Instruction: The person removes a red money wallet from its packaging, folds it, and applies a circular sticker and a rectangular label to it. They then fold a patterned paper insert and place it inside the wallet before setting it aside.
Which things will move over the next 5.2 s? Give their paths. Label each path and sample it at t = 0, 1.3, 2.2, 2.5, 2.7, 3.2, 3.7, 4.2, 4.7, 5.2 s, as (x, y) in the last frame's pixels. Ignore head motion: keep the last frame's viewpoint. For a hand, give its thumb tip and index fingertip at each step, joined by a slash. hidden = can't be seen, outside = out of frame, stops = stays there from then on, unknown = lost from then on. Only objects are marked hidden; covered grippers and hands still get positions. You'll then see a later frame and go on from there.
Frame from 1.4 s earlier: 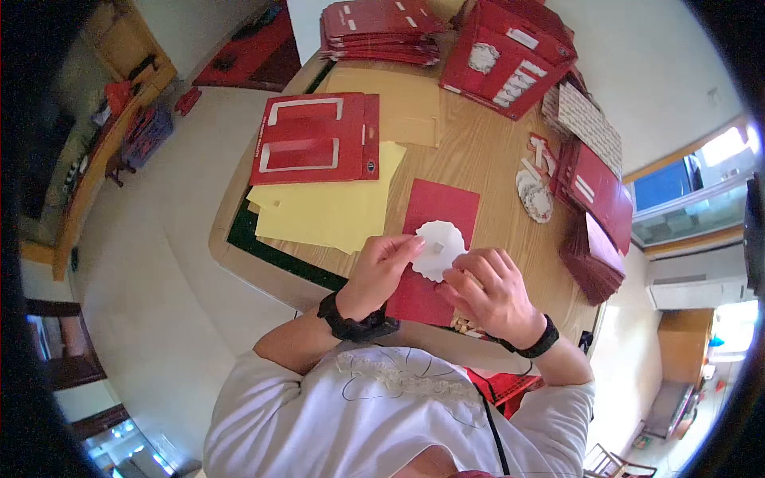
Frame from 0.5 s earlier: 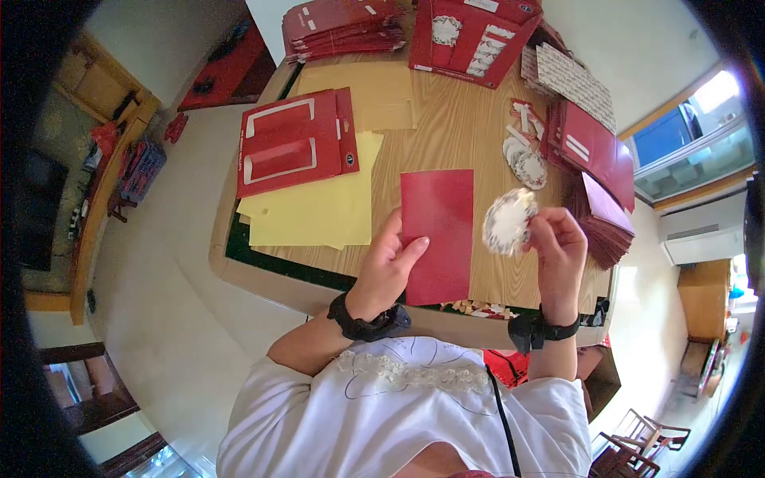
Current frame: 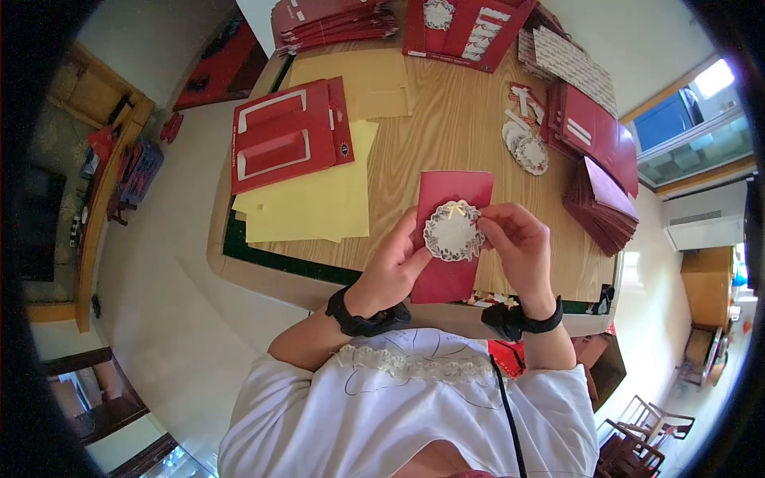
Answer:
red folded money wallet card: (452, 237) (450, 236) (449, 233) (454, 244) (455, 213) (478, 103) (463, 92) (448, 86) (437, 87) (437, 87)
round white wreath sticker: (454, 231) (452, 223) (452, 224) (459, 245) (460, 215) (482, 85) (472, 67) (459, 62) (452, 64) (445, 67)
left hand: (436, 249)/(441, 203) (433, 249)/(437, 205) (432, 253)/(430, 205) (449, 233)/(451, 204) (455, 183)/(455, 168) (447, 69)/(445, 71) (449, 53)/(446, 56) (450, 50)/(447, 54) (450, 55)/(447, 58) (535, 91)/(522, 91)
right hand: (484, 223)/(481, 216) (477, 217)/(481, 213) (477, 209)/(487, 195) (471, 217)/(472, 203) (474, 193)/(474, 179) (488, 119)/(484, 120) (469, 105)/(466, 110) (455, 98)/(453, 102) (492, 98)/(498, 90) (569, 133)/(573, 132)

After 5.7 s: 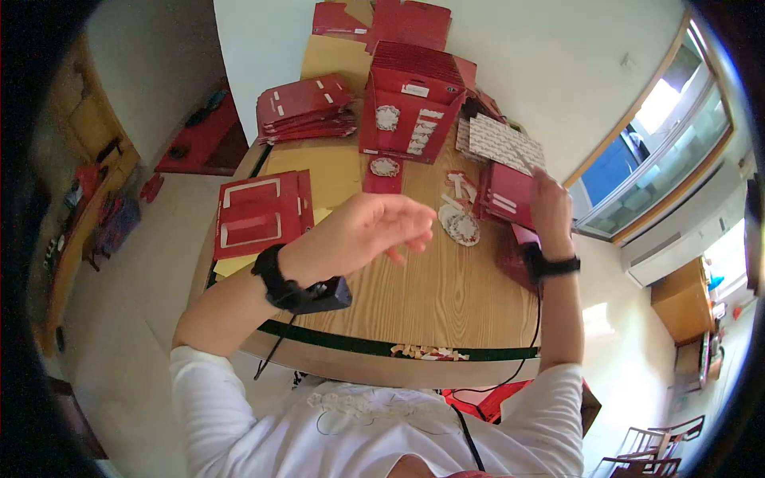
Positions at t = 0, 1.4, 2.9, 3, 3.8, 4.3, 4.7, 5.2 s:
red folded money wallet card: (532, 176) (424, 272) (396, 295) (390, 302) (382, 284) (352, 292) (367, 303) (364, 302)
left hand: (422, 223)/(432, 221) (380, 297)/(382, 276) (385, 292)/(391, 294) (382, 284)/(387, 286) (373, 280)/(378, 275) (342, 277)/(351, 272) (363, 289)/(366, 274) (359, 283)/(348, 240)
right hand: (537, 180)/(534, 178) (456, 298)/(457, 274) (414, 286)/(407, 278) (409, 284)/(403, 281) (405, 314)/(398, 311) (456, 232)/(454, 223) (460, 241)/(462, 232) (462, 240)/(464, 238)

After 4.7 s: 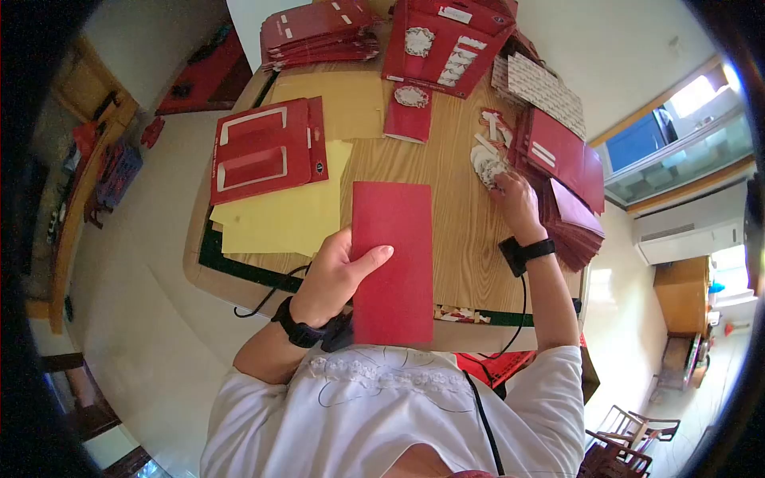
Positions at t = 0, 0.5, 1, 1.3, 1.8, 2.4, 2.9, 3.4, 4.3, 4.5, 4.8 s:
red folded money wallet card: (392, 263) (388, 263) (395, 264) (392, 259) (397, 277) (401, 276) (375, 266) (341, 275) (334, 249) (339, 255) (369, 273)
round white wreath sticker: hidden hidden (494, 175) (526, 153) (427, 260) (426, 257) (396, 234) (352, 238) (348, 214) (354, 219) (381, 240)
round white wreath sticker: hidden hidden hidden hidden hidden (459, 258) (501, 181) hidden hidden (498, 185) (498, 185)
left hand: (391, 249)/(393, 229) (386, 242)/(373, 185) (393, 251)/(408, 236) (392, 248)/(406, 235) (407, 265)/(403, 268) (405, 275)/(402, 276) (385, 254)/(387, 246) (341, 259)/(349, 242) (339, 232)/(348, 222) (347, 237)/(355, 227) (376, 259)/(382, 248)
right hand: (494, 191)/(497, 180) (497, 190)/(498, 187) (505, 177)/(508, 180) (538, 155)/(540, 160) (443, 270)/(443, 276) (448, 271)/(452, 266) (503, 181)/(503, 180) (394, 121)/(394, 117) (377, 88)/(378, 85) (381, 205)/(363, 182) (413, 265)/(394, 245)

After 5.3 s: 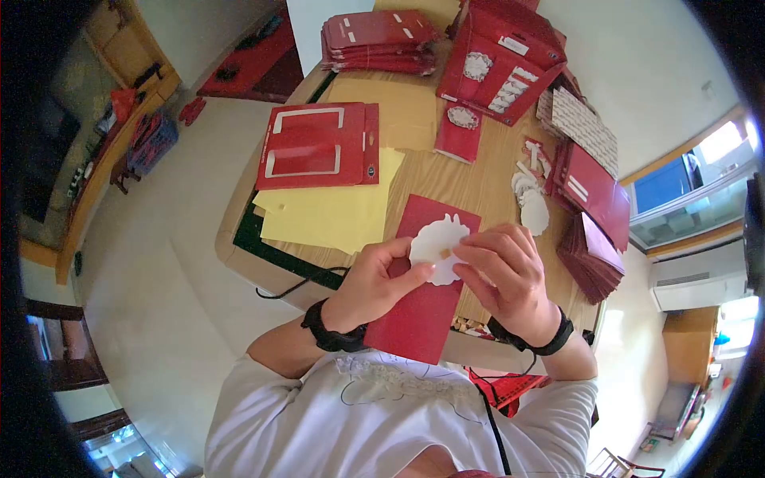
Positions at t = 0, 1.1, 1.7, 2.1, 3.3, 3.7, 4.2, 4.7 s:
red folded money wallet card: (423, 280) (435, 280) (415, 266) (419, 269) (417, 264) (422, 271) (446, 284) (452, 282)
round white wreath sticker: (440, 251) (452, 257) (429, 234) (432, 238) (431, 228) (435, 237) (465, 254) (506, 248)
small square adhesive foam pad: (445, 253) hidden (429, 237) (432, 241) (431, 231) (436, 239) (464, 256) hidden
left hand: (433, 268)/(439, 256) (443, 275)/(445, 267) (417, 253)/(422, 240) (420, 256)/(426, 241) (420, 247)/(427, 231) (422, 257)/(430, 239) (455, 273)/(459, 259) (456, 280)/(463, 266)
right hand: (460, 271)/(461, 253) (467, 270)/(470, 259) (480, 326)/(478, 323) (481, 325)/(480, 317) (489, 355)/(472, 333) (490, 336)/(481, 323) (498, 291)/(496, 277) (541, 246)/(547, 238)

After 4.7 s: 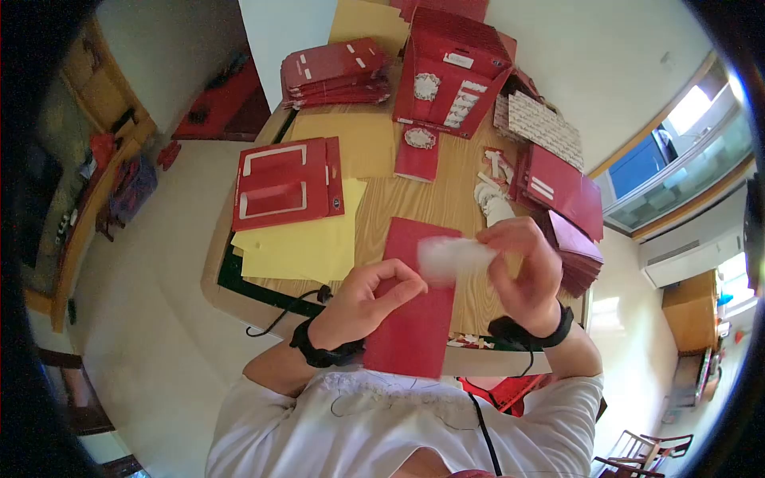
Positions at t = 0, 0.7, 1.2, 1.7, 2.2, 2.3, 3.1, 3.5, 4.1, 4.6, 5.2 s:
red folded money wallet card: (414, 298) (410, 269) (422, 272) (425, 272) (426, 270) (427, 270) (437, 270) (435, 279) (433, 307) (408, 284) (434, 307)
round white wreath sticker: (454, 259) (443, 259) (431, 263) (431, 261) (430, 258) (431, 258) (438, 256) (436, 264) (435, 294) (410, 276) (437, 309)
dark red envelope: (575, 238) (575, 238) (575, 238) (575, 238) (575, 238) (575, 238) (575, 238) (575, 238) (575, 238) (574, 236) (494, 272)
left hand: (416, 295)/(423, 281) (402, 269)/(396, 214) (405, 284)/(409, 223) (403, 285)/(407, 231) (405, 285)/(410, 228) (405, 286)/(406, 230) (430, 264)/(441, 231) (435, 264)/(440, 250) (427, 309)/(432, 287) (405, 284)/(409, 269) (427, 307)/(435, 267)
right hand: (490, 252)/(491, 244) (470, 241)/(462, 230) (450, 245)/(449, 236) (452, 244)/(451, 236) (450, 243)/(452, 233) (446, 244)/(450, 232) (450, 238)/(464, 210) (448, 267)/(443, 252) (447, 302)/(442, 281) (570, 260)/(578, 237) (540, 283)/(539, 277)

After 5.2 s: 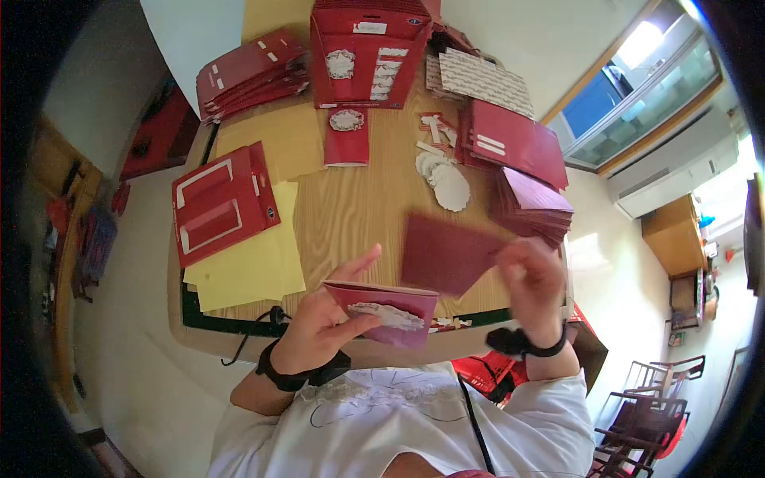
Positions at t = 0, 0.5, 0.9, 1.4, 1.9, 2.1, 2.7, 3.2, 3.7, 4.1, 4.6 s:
red folded money wallet card: (347, 136) (347, 136) (347, 136) (347, 136) (351, 132) (357, 132) (364, 120) (321, 182) (381, 240) (387, 268) (386, 290)
red folded money wallet card: (382, 313) (361, 296) (358, 294) (321, 291) (306, 276) (306, 278) (315, 278) (285, 263) (374, 270) (389, 285) (386, 296)
round white wreath sticker: (386, 315) (360, 289) (360, 293) (317, 286) (300, 272) (301, 272) (310, 272) (282, 260) (372, 272) (387, 291) hidden
dark red envelope: (448, 255) (401, 282) (401, 278) (345, 275) (319, 255) (318, 256) (330, 259) (287, 232) hidden hidden hidden
dark red envelope: (537, 191) (535, 194) (516, 211) (355, 278) (323, 252) (322, 253) (335, 255) (289, 229) hidden hidden hidden
left hand: (375, 315)/(375, 269) (351, 298)/(349, 266) (353, 302)/(351, 265) (316, 296)/(304, 257) (297, 282)/(287, 247) (297, 283)/(289, 248) (307, 282)/(301, 249) (279, 271)/(273, 240) (365, 288)/(353, 241) (394, 307)/(391, 271) (396, 306)/(402, 273)
right hand: (501, 261)/(499, 255) (528, 215)/(523, 203) (546, 219)/(537, 197) (342, 168)/(346, 140) (350, 166)/(340, 155) (354, 162)/(351, 157) (395, 136)/(391, 126) (382, 209)/(378, 199) (391, 280)/(383, 236) (396, 296)/(390, 271) (420, 310)/(401, 272)

